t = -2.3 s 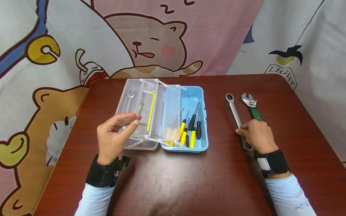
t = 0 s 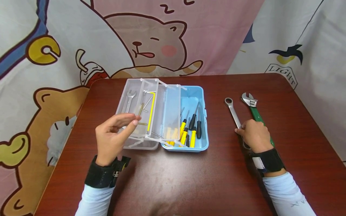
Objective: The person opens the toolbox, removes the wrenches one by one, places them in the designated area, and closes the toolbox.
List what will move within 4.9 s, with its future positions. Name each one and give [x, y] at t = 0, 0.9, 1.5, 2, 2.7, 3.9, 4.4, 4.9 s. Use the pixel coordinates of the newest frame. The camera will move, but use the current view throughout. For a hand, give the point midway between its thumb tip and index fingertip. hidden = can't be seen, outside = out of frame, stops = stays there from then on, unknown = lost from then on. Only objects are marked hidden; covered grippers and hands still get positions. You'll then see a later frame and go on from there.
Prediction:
left hand: [133, 120] [119, 112] [127, 103] [127, 102] [128, 101] [129, 103] [129, 101] [122, 95]
right hand: [239, 133] [228, 125] [230, 125] [232, 124] [234, 124] stops

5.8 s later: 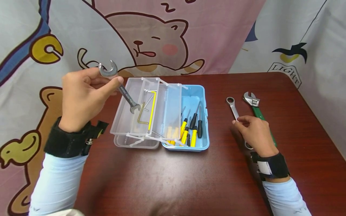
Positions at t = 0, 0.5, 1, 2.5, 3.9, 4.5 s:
silver open-end wrench: [123, 91] [144, 101] [159, 109] [184, 119] [195, 122] [214, 111]
left hand: [116, 78] [138, 88] [152, 101] [182, 111] [194, 115] [186, 117]
right hand: [237, 121] [235, 121] [232, 122] [214, 125] [198, 134] [213, 123]

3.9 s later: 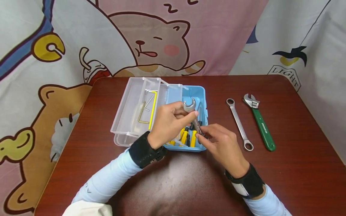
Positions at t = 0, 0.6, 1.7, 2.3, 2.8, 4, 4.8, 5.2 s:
silver open-end wrench: [196, 122] [215, 112] [227, 115] [226, 119] [227, 121] stops
left hand: [195, 115] [187, 117] [135, 118] [114, 114] [105, 110] [106, 114] [109, 117] [115, 121]
right hand: [198, 135] [214, 124] [227, 125] [229, 131] [229, 133] [228, 131] stops

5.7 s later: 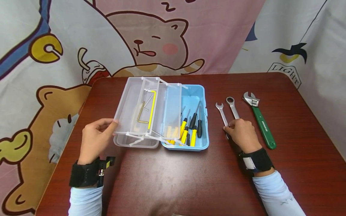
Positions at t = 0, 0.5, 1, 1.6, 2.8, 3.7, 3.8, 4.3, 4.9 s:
blue toolbox with clear lid: [165, 114] [165, 114] [165, 114] [165, 114] [165, 113] [169, 110] [171, 110] [175, 109] [182, 108]
left hand: [114, 122] [113, 120] [113, 119] [113, 119] [113, 135] [118, 121] [120, 121] [139, 115] [162, 125]

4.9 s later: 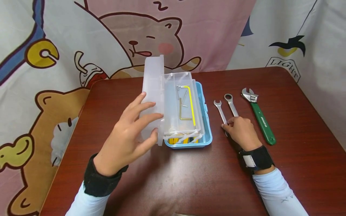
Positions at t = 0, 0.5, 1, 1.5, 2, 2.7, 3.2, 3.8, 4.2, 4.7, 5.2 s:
blue toolbox with clear lid: [177, 107] [181, 106] [184, 107] [185, 108] stops
left hand: [156, 124] [182, 126] [199, 129] [206, 133] [205, 134] [204, 133] [178, 121] [153, 116] [158, 119] [159, 120] [161, 120]
right hand: [226, 126] [226, 126] [226, 126] [226, 126] [226, 126] [226, 126] [225, 124] [222, 119] [217, 114] [208, 110] [209, 109]

